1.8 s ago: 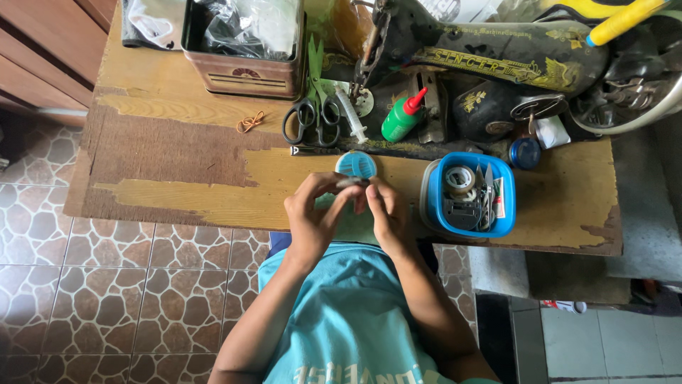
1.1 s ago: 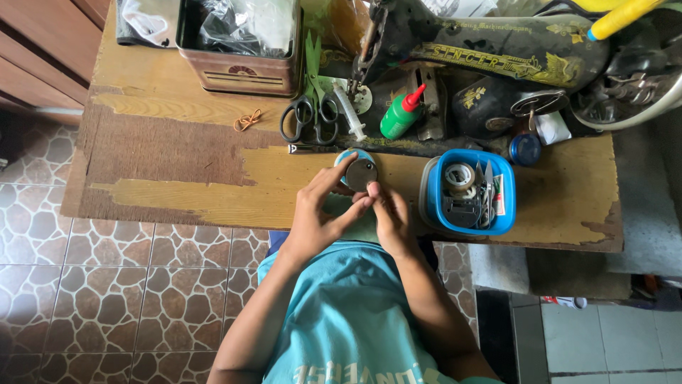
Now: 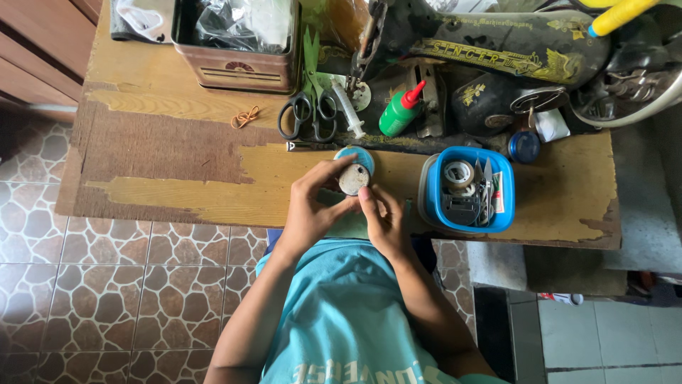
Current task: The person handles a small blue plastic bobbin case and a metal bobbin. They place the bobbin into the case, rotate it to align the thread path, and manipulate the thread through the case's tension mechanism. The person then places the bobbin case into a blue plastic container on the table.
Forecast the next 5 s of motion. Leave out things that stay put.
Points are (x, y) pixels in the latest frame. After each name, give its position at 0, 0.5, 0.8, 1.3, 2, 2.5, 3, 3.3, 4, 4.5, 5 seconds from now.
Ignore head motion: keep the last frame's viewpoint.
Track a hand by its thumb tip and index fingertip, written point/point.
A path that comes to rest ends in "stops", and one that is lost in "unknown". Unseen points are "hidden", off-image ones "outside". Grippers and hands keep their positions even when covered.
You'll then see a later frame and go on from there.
round metal disc with central stud: (355, 179) (355, 180) (354, 176) (361, 173) (362, 173) (361, 179) (357, 177) (356, 176) (351, 175) (352, 173) (345, 164)
left hand: (363, 199)/(354, 157) (364, 199)/(355, 162) (359, 196)/(348, 148) (364, 193)/(353, 153) (364, 195)/(353, 155) (367, 199)/(343, 148) (360, 197)/(337, 145) (358, 197)/(336, 146) (350, 185)/(344, 159) (362, 191)/(350, 145) (353, 179)/(350, 144)
right hand: (363, 193)/(356, 203) (371, 190)/(378, 163) (367, 187)/(370, 163) (369, 186)/(368, 155) (364, 192)/(368, 158) (380, 191)/(373, 161) (371, 190)/(370, 163) (369, 190)/(369, 164) (364, 194)/(367, 179) (366, 195)/(371, 186) (359, 196)/(372, 161)

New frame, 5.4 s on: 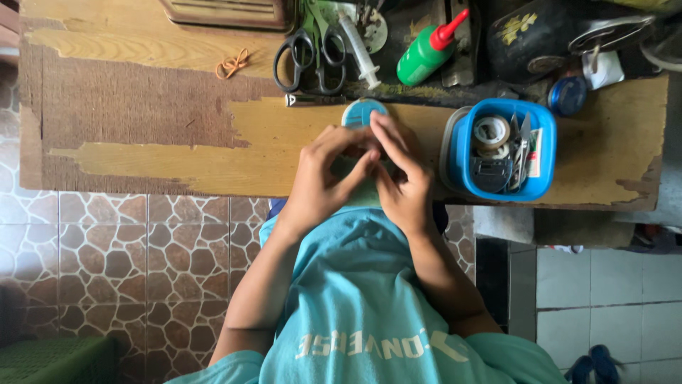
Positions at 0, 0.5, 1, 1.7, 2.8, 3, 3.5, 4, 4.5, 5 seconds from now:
round metal disc with central stud: (363, 146) (377, 170) (374, 175) (381, 145) (380, 132) (377, 133) (370, 135) (362, 131) (351, 122) (366, 132)
left hand: (375, 157)/(374, 130) (365, 142)/(364, 124) (361, 142)/(360, 126) (357, 144)/(356, 128) (380, 160)/(368, 114) (377, 160)/(366, 118) (367, 160)/(362, 119) (363, 153)/(361, 112) (345, 137)/(356, 100) (362, 150)/(367, 120)
right hand: (371, 152)/(372, 119) (366, 168)/(379, 135) (363, 193)/(373, 149) (376, 166)/(405, 119) (386, 154)/(401, 112) (387, 157)/(397, 110) (384, 154)/(392, 122) (367, 160)/(391, 117) (372, 155)/(378, 127) (366, 158)/(377, 139)

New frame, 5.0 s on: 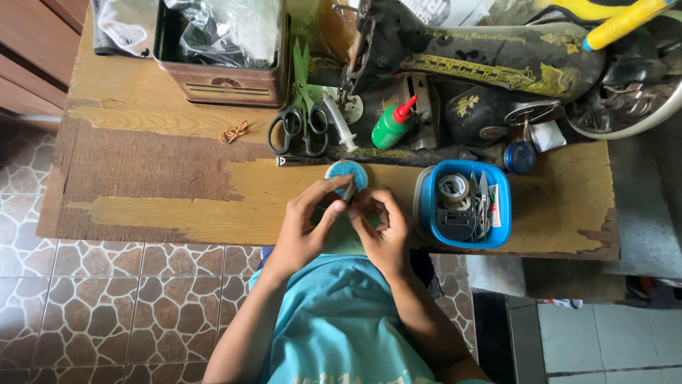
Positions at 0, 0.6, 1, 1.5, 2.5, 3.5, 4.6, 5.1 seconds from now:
round metal disc with central stud: (348, 190) (352, 199) (350, 205) (347, 202) (356, 204) (365, 200) (350, 193) (354, 204)
left hand: (345, 204)/(348, 180) (361, 228)/(352, 184) (358, 229)/(349, 191) (352, 223)/(347, 186) (360, 229)/(350, 186) (369, 221)/(360, 181) (342, 201)/(351, 188) (343, 202)/(357, 203)
right hand: (350, 211)/(359, 195) (357, 212)/(362, 196) (358, 218)/(361, 203) (358, 215)/(357, 199) (373, 212)/(363, 203) (378, 212)/(364, 206) (360, 216)/(365, 192) (351, 224)/(368, 193)

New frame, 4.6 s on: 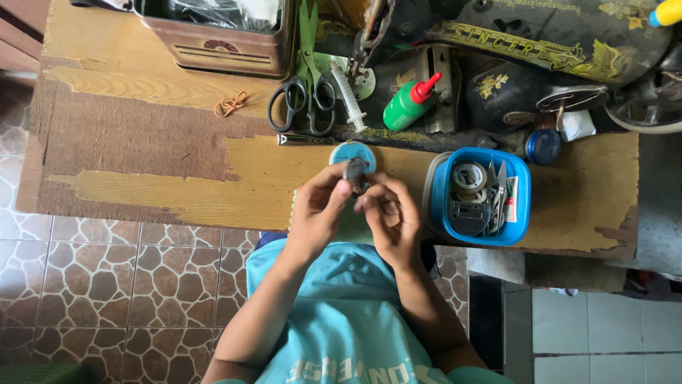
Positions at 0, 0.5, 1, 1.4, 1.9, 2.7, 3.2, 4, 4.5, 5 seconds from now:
round metal disc with central stud: (357, 175) (361, 187) (366, 194) (369, 199) (368, 196) (352, 178) (353, 177) (357, 179) (367, 187) (353, 186)
left hand: (349, 185)/(359, 169) (349, 186)/(365, 186) (353, 187)/(360, 207) (353, 184)/(372, 201) (358, 186)/(362, 214) (357, 182)/(356, 207) (353, 183)/(349, 210) (356, 184)/(353, 205) (356, 180)/(375, 174) (351, 188)/(363, 166)
right hand: (367, 200)/(374, 175) (356, 208)/(377, 175) (357, 212)/(374, 174) (365, 204)/(369, 211) (371, 211)/(370, 204) (361, 205)/(360, 184) (358, 207)/(356, 195) (365, 199)/(360, 202) (371, 205)/(363, 195) (369, 203)/(370, 191)

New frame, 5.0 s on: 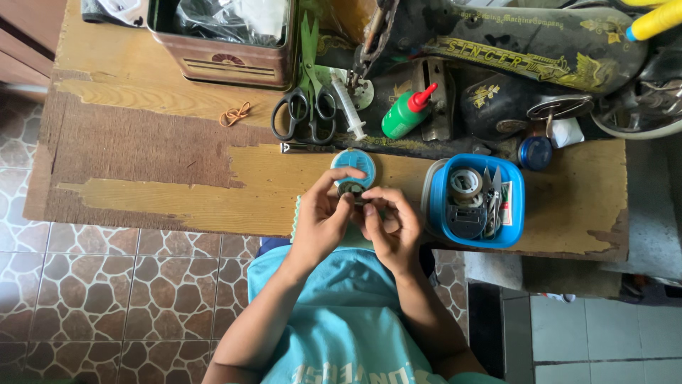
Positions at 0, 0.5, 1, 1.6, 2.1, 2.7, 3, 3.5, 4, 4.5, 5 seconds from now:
round metal disc with central stud: (353, 192) (346, 193) (349, 197) (358, 187) (372, 189) (372, 191) (361, 184) (359, 180) (355, 191) (346, 199) (368, 188)
left hand: (351, 194)/(362, 173) (341, 194)/(347, 170) (343, 199)/(349, 172) (354, 197)/(350, 169) (378, 210)/(359, 172) (379, 213)/(368, 169) (374, 204)/(361, 165) (369, 202)/(359, 161) (346, 184)/(347, 167) (342, 181)/(340, 167) (365, 202)/(360, 160)
right hand: (368, 208)/(368, 197) (358, 205)/(360, 186) (353, 208)/(357, 181) (369, 203)/(375, 178) (387, 199)/(384, 178) (385, 201)/(387, 174) (384, 197)/(384, 171) (379, 203)/(382, 170) (367, 205)/(367, 185) (341, 217)/(355, 181) (363, 212)/(378, 173)

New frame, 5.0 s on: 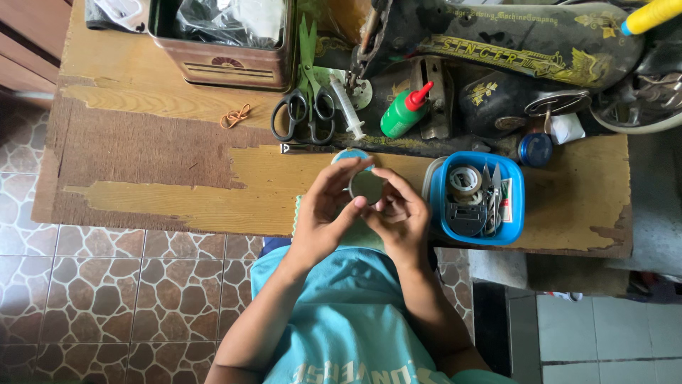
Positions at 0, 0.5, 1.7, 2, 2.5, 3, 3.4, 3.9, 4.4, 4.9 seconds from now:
round metal disc with central stud: (367, 188) (377, 188) (362, 185) (366, 188) (366, 190) (358, 184) (346, 180) (341, 172) (360, 188) (352, 191)
left hand: (364, 201)/(357, 160) (365, 201)/(366, 171) (354, 194)/(344, 155) (358, 202)/(343, 156) (366, 209)/(345, 160) (363, 204)/(318, 150) (351, 195)/(308, 151) (339, 185)/(307, 153) (360, 202)/(328, 161) (354, 193)/(321, 156)
right hand: (362, 212)/(377, 172) (375, 209)/(385, 169) (351, 208)/(375, 168) (351, 209)/(373, 169) (354, 210)/(376, 173) (355, 211)/(370, 174) (360, 206)/(364, 182) (348, 217)/(344, 193) (361, 205)/(376, 174) (355, 204)/(368, 183)

